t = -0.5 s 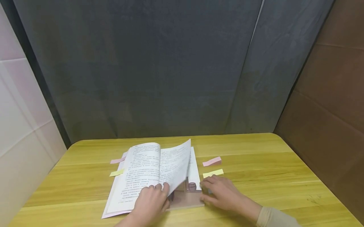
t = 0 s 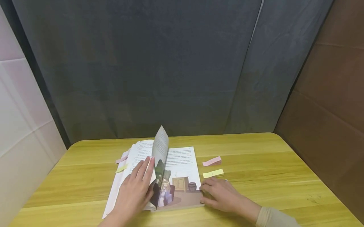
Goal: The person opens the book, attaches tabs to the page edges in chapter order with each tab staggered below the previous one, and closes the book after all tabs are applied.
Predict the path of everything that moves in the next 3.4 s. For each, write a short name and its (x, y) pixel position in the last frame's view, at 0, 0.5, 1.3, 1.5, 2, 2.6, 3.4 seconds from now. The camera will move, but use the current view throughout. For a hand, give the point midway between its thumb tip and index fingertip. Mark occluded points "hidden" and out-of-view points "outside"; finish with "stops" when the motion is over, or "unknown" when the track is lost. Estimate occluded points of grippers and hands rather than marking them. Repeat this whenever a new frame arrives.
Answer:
left hand: (145, 172) (146, 176) (160, 202) (160, 201) (158, 200) (157, 199) (142, 180)

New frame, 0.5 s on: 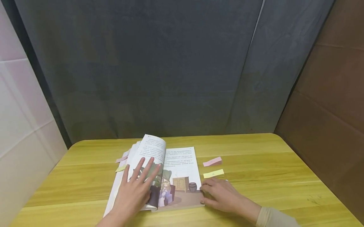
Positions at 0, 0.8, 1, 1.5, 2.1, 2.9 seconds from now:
left hand: (146, 176) (160, 202) (161, 200) (158, 200) (157, 199) (143, 180)

